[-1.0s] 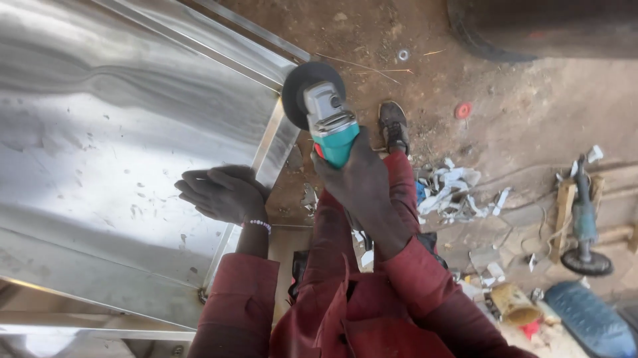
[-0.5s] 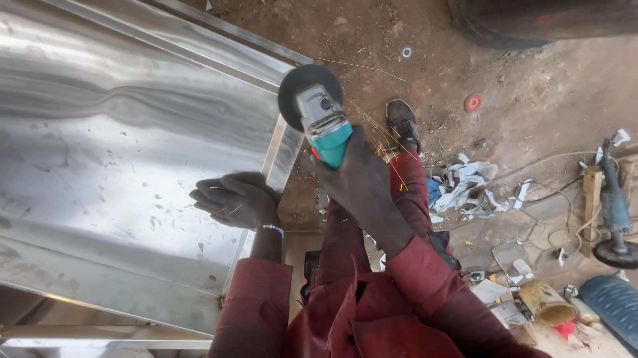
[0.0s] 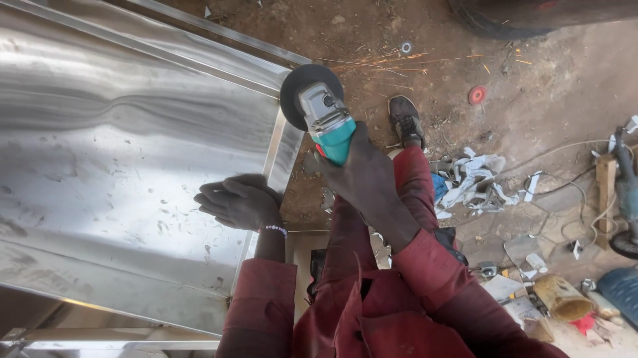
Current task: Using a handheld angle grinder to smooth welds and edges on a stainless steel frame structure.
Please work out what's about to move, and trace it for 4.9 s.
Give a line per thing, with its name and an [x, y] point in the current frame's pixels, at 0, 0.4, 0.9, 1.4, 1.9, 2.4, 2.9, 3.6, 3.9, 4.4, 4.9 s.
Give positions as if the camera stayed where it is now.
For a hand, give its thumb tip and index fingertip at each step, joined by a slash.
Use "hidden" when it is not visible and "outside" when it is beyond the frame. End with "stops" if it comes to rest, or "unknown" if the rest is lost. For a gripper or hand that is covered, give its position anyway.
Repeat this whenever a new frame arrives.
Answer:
teal angle grinder: [331, 133] [329, 135] [331, 149] [333, 139] [333, 130] [337, 135] [336, 142] [341, 131] [343, 133] [346, 130] [350, 130]
right hand: [321, 156]/[351, 134] [322, 161]/[347, 137] [330, 178]/[351, 147] [329, 169]/[353, 136] [332, 162]/[356, 131] [333, 170]/[359, 139] [333, 173]/[357, 139] [334, 163]/[361, 127] [335, 165]/[366, 126] [335, 164]/[365, 127] [342, 161]/[369, 127]

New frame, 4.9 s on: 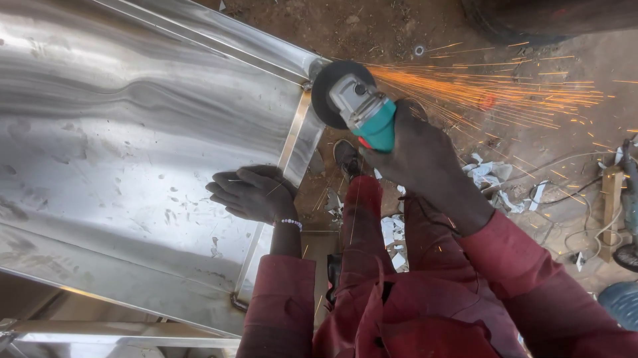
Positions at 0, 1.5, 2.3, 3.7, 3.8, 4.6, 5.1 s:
teal angle grinder: [373, 118] [351, 111] [343, 120] [363, 118] [368, 90] [513, 150] [584, 135]
stainless steel table: [136, 159] [136, 159] [136, 159] [136, 159] [136, 159] [162, 251] [138, 329]
left hand: [239, 173]/[217, 177] [241, 172]/[219, 175] [238, 174]/[218, 175] [243, 171]/[221, 175] [244, 171]/[223, 174] [251, 220]/[281, 187] [217, 297]/[234, 271]
right hand: [364, 149]/[392, 117] [347, 149]/[374, 106] [335, 154]/[361, 115] [353, 155]/[378, 115] [355, 130]/[384, 88] [478, 166]/[503, 148] [540, 158]/[559, 136]

